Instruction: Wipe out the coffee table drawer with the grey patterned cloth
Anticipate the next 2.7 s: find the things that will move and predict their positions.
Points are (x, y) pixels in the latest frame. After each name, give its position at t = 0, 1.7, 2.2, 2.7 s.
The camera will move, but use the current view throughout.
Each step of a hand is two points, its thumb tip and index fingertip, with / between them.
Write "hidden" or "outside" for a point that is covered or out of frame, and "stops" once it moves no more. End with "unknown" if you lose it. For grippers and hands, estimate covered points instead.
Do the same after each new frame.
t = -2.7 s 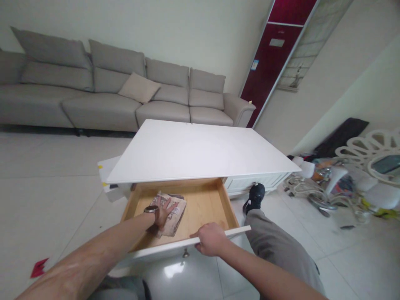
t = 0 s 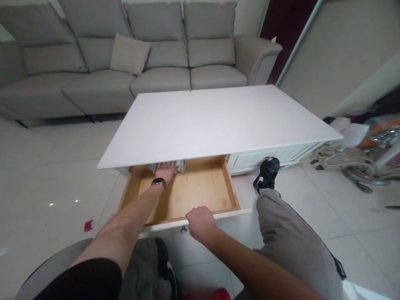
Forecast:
grey patterned cloth: (168, 167) (208, 162) (181, 165) (163, 183)
left hand: (172, 167)/(173, 163) (216, 164)/(217, 155) (186, 165)/(189, 158) (165, 185)/(172, 174)

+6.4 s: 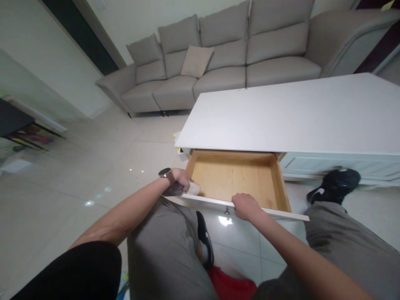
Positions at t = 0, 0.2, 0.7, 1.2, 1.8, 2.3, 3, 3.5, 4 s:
grey patterned cloth: (183, 188) (187, 190) (200, 192) (206, 194) (201, 192) (228, 197) (272, 206) (245, 200) (235, 193)
left hand: (185, 193)/(184, 190) (193, 194)/(190, 189) (206, 197)/(203, 192) (211, 198)/(209, 193) (206, 198)/(204, 192) (235, 203)/(233, 197) (279, 216)/(283, 199) (242, 211)/(244, 195) (255, 215)/(259, 212)
right hand: (238, 207)/(235, 204) (238, 206)/(236, 204) (238, 207)/(237, 205) (235, 211)/(235, 207) (244, 191)/(247, 186) (265, 173)/(262, 171) (272, 167)/(267, 167) (251, 211)/(243, 197) (244, 198)/(244, 199)

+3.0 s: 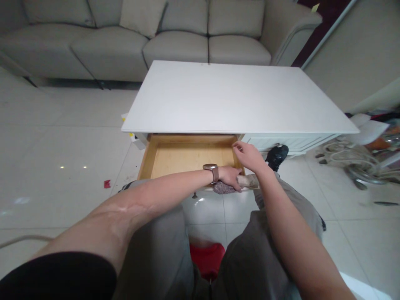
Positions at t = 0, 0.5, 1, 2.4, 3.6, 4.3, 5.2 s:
grey patterned cloth: (234, 184) (211, 183) (202, 178) hidden (224, 147) (229, 151) (233, 173)
left hand: (239, 192)/(242, 176) (209, 195)/(210, 178) (220, 197)/(224, 193) (216, 195)/(223, 185) (206, 189)/(211, 192) stops
right hand: (234, 149)/(230, 150) (216, 192)/(209, 180) (210, 182)/(210, 182) unknown

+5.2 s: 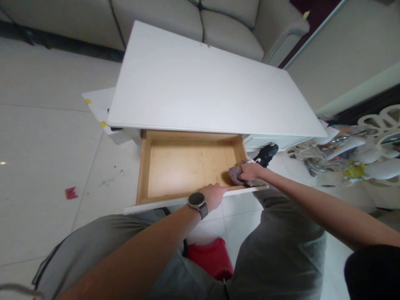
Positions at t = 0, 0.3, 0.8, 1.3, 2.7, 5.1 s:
grey patterned cloth: (241, 173) (256, 156) (238, 147) (243, 166) (185, 151) (169, 151)
right hand: (240, 176)/(243, 175) (254, 160)/(252, 155) (240, 154)/(238, 145) (249, 175)/(241, 166) (187, 163)/(183, 149) (171, 162)/(165, 152)

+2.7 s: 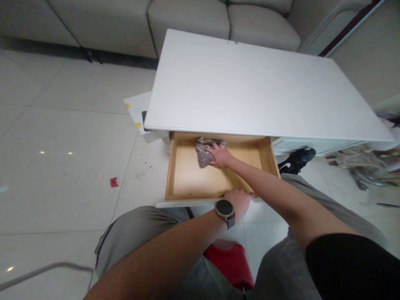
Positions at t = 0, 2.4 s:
grey patterned cloth: (208, 152) (193, 151)
right hand: (210, 164)/(206, 150) (195, 162)/(189, 152)

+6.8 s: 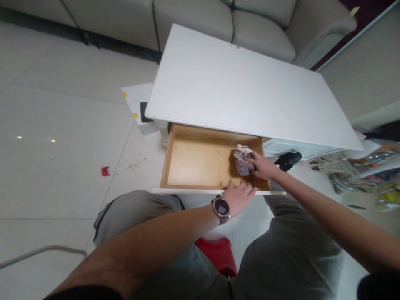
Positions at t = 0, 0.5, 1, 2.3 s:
grey patterned cloth: hidden (200, 152) (241, 152) (190, 168)
left hand: (247, 198)/(259, 192) (245, 203)/(244, 194) (244, 205)/(247, 192) (242, 200)/(251, 195)

